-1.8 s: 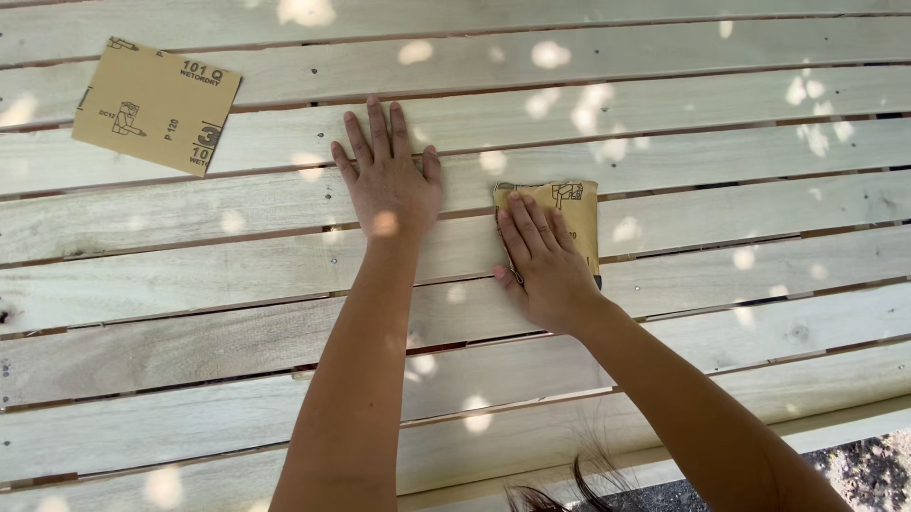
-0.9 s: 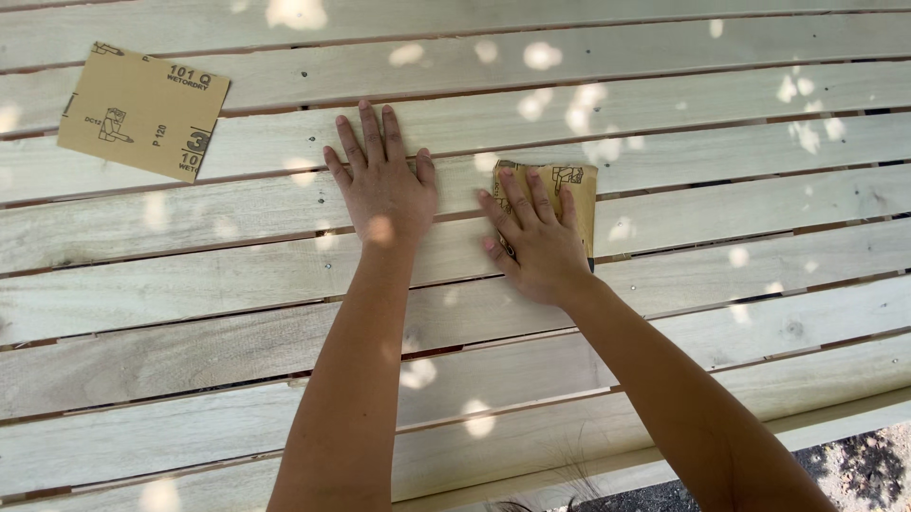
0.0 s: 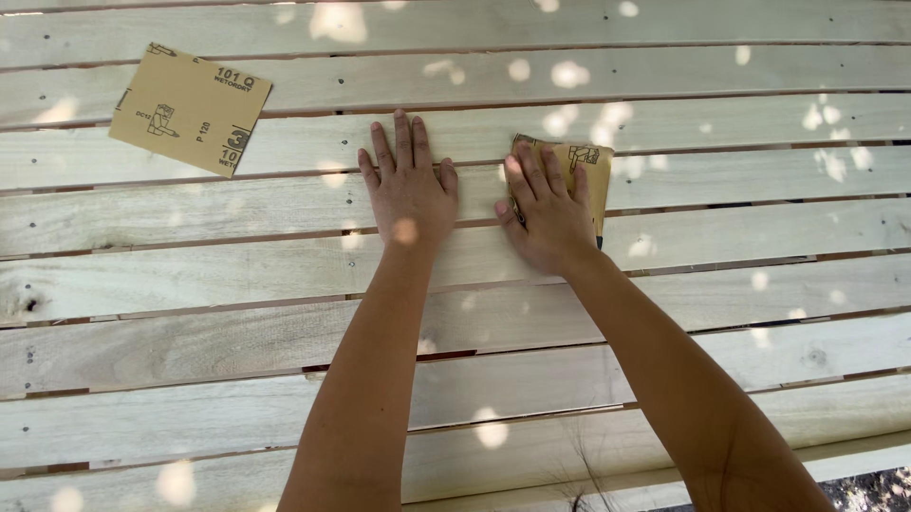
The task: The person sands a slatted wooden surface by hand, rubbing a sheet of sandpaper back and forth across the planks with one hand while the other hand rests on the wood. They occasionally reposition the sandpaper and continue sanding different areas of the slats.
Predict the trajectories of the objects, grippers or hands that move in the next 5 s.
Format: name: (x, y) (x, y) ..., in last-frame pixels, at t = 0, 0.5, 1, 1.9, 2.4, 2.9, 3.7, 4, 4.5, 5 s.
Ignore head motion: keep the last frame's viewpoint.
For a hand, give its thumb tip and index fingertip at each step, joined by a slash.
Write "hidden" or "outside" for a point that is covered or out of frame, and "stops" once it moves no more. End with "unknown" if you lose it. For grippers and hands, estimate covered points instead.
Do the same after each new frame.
worn tan sandpaper sheet with black grit side: (561, 189) (562, 238) (555, 98) (561, 154) (560, 141) (581, 255) (571, 250) (565, 129) (570, 252) (558, 118)
left hand: (446, 160)/(415, 119) (463, 190)/(427, 147) (464, 192)/(429, 147) (469, 180)/(435, 133) stops
right hand: (502, 203)/(513, 157) (501, 254)/(515, 202) (488, 97)/(511, 53) (500, 167)/(518, 119) (499, 150)/(518, 102) (522, 276)/(535, 220) (511, 272)/(525, 217) (501, 142)/(508, 98) (511, 271)/(524, 217) (495, 126)/(514, 78)

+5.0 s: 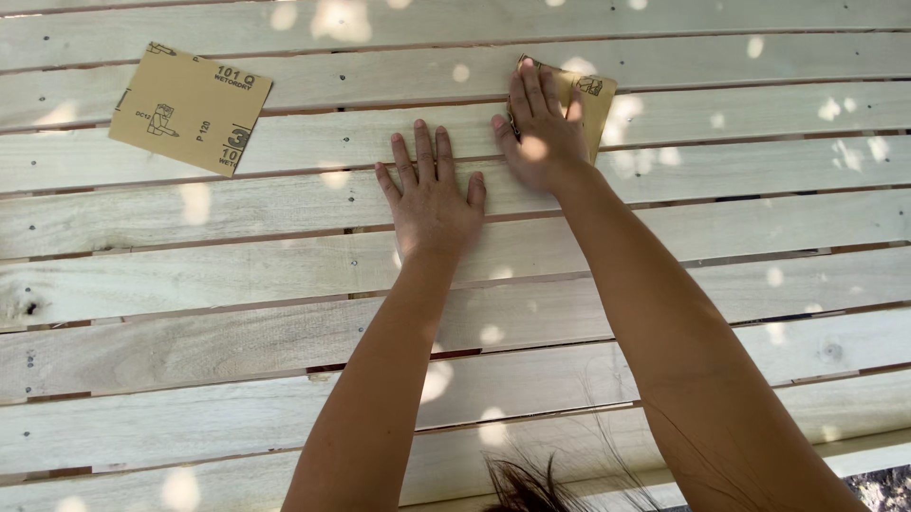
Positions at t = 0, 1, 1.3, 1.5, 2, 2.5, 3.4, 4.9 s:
worn tan sandpaper sheet with black grit side: (561, 114) (555, 109) (549, 117) (503, 135) (479, 191) (474, 149) (472, 210) (459, 143)
left hand: (475, 176)/(438, 130) (477, 178)/(459, 129) (515, 175)/(476, 143) (540, 188)/(530, 183) (488, 235)/(501, 160) (529, 171)/(518, 120) (528, 246)/(510, 195) (514, 159)/(494, 113)
right hand: (497, 122)/(515, 73) (593, 80)/(553, 78) (624, 131)/(576, 115) (560, 142)/(539, 139) (567, 186)/(589, 158) (550, 196)/(563, 157) (542, 193)/(553, 150) (544, 174)/(558, 131)

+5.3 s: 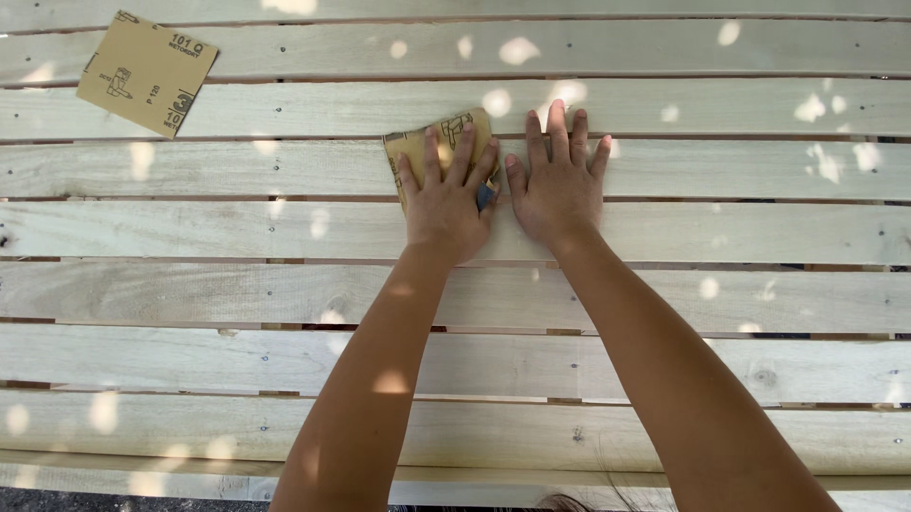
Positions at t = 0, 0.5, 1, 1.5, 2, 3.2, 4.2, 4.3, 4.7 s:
worn tan sandpaper sheet with black grit side: (443, 164) (444, 151) (431, 207) (431, 214) (439, 234) (453, 182) (444, 215) stops
left hand: (491, 195)/(491, 148) (492, 190)/(491, 139) (483, 234)/(481, 183) (478, 249)/(477, 194) (484, 265)/(484, 211) (500, 221)/(506, 166) (488, 256)/(496, 202) (490, 241)/(498, 190) (490, 249)/(494, 194)
right hand: (510, 157)/(533, 113) (508, 155)/(529, 115) (509, 148)/(531, 105) (501, 203)/(524, 153) (505, 195)/(524, 147) (515, 190)/(529, 148) (516, 179)/(534, 137) stops

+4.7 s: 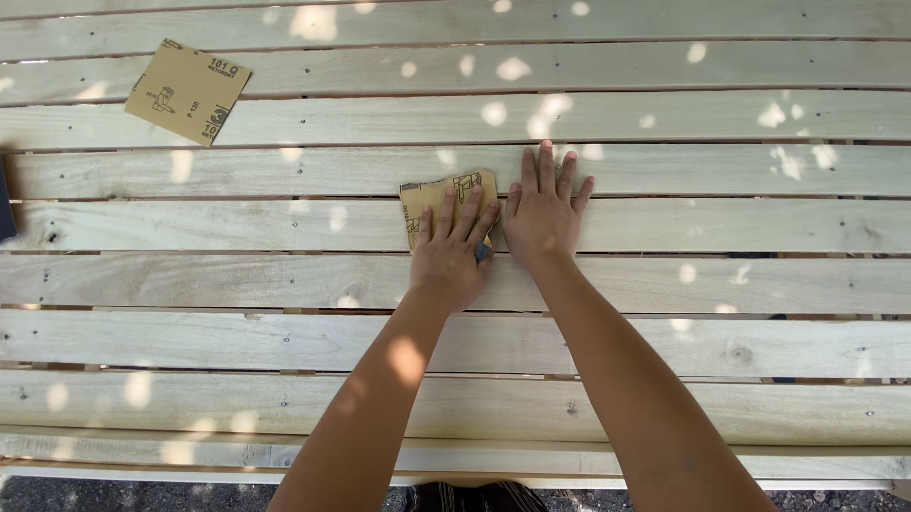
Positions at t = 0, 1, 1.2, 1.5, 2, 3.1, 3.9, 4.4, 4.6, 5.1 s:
worn tan sandpaper sheet with black grit side: (450, 215) (472, 162) (475, 216) (479, 136) (479, 135) (424, 163) (423, 163) (429, 148) (424, 222) (427, 191)
left hand: (492, 252)/(495, 202) (518, 192)/(520, 145) (518, 250)/(522, 202) (530, 158)/(528, 116) (528, 165)/(528, 123) (472, 179)/(463, 136) (474, 186)/(464, 133) (483, 165)/(459, 115) (470, 252)/(461, 201) (475, 216)/(468, 165)
right hand: (514, 187)/(532, 149) (537, 182)/(549, 145) (537, 181)/(549, 146) (537, 178)/(549, 144) (533, 177)/(545, 146) (479, 188)/(499, 147) stops

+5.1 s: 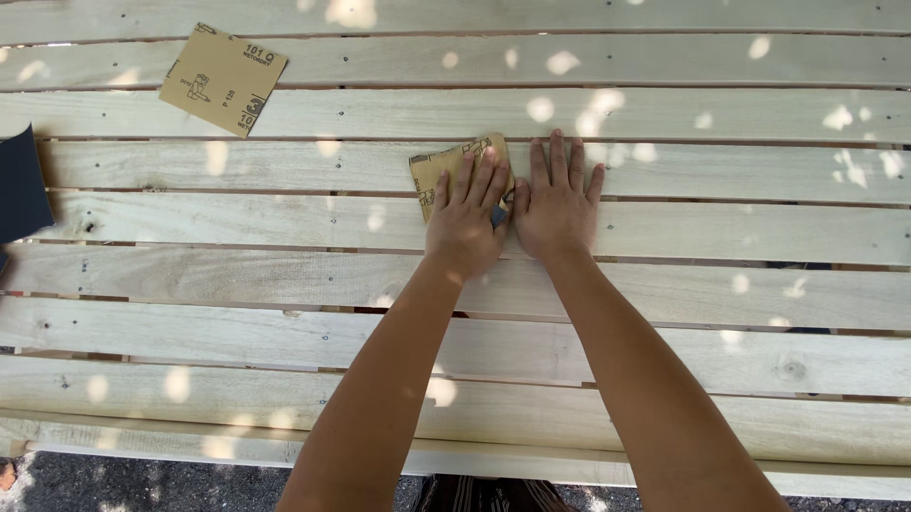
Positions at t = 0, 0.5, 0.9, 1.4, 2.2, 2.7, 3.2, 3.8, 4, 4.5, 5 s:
worn tan sandpaper sheet with black grit side: (461, 183) (463, 141) (460, 155) (456, 208) (467, 137) (461, 175) (456, 216) (454, 228) (466, 150) (461, 190) (464, 221)
left hand: (510, 211)/(504, 158) (515, 166)/(508, 117) (512, 178)/(510, 133) (506, 234)/(504, 187) (518, 161)/(513, 117) (511, 202)/(514, 156) (502, 242)/(501, 194) (500, 259)/(497, 207) (515, 171)/(511, 127) (508, 219)/(509, 175) (510, 250)/(505, 198)

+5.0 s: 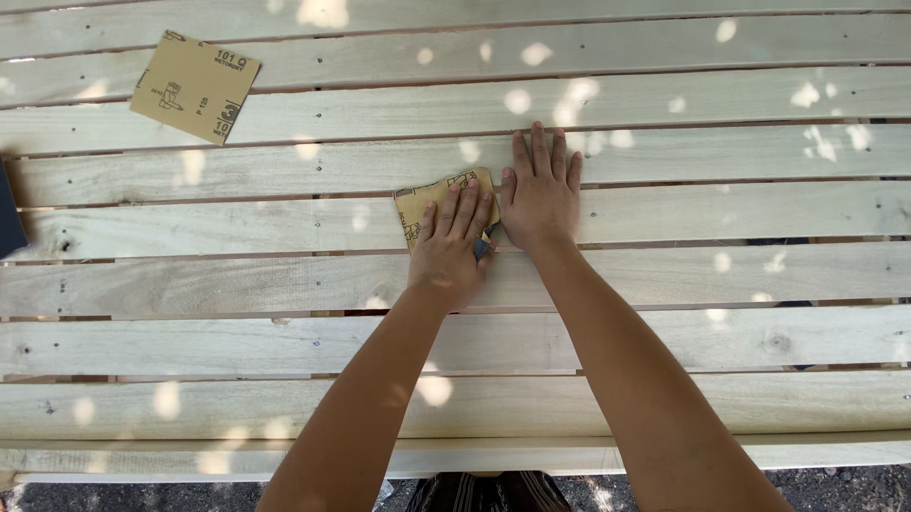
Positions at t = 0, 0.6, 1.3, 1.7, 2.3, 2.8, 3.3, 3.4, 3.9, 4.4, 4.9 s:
worn tan sandpaper sheet with black grit side: (448, 216) (460, 223) (473, 188) (477, 179) (479, 187) (477, 130) (477, 132) (478, 131) (503, 126) (509, 179) (510, 216)
left hand: (495, 242)/(488, 190) (509, 252)/(509, 199) (518, 213)/(515, 166) (527, 203)/(522, 154) (532, 205)/(513, 154) (534, 145)/(518, 101) (532, 147)/(525, 103) (536, 152)/(527, 105) (556, 140)/(545, 97) (562, 202)/(551, 154) (559, 242)/(558, 193)
right hand: (506, 170)/(520, 132) (524, 159)/(540, 130) (558, 177)/(574, 138) (553, 173)/(566, 134) (546, 167)/(560, 129) (543, 171)/(555, 133) (543, 163)/(551, 133) (549, 163)/(554, 129) (580, 158)/(586, 121) (575, 158)/(582, 120) (573, 150)/(580, 114)

